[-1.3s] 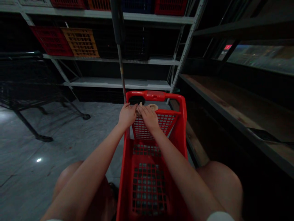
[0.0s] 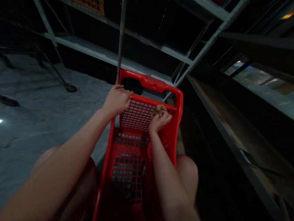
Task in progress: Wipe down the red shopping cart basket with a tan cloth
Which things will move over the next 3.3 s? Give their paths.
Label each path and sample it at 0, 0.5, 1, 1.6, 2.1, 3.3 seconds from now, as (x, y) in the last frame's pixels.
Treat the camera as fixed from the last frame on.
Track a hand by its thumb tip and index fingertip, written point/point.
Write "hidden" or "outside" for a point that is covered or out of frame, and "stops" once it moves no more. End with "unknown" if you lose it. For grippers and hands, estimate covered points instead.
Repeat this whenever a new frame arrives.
tan cloth: (160, 110) (136, 107) (144, 116) (138, 119) (119, 120) (126, 117)
left hand: (130, 97)/(134, 95) (128, 97)/(131, 95) (128, 102)/(135, 99) (114, 103)/(128, 97) (111, 102)/(126, 96) (129, 99)/(134, 95)
right hand: (157, 115)/(156, 111) (131, 111)/(128, 108) (139, 120)/(139, 113) (135, 120)/(139, 115) (119, 124)/(115, 122) (129, 117)/(125, 116)

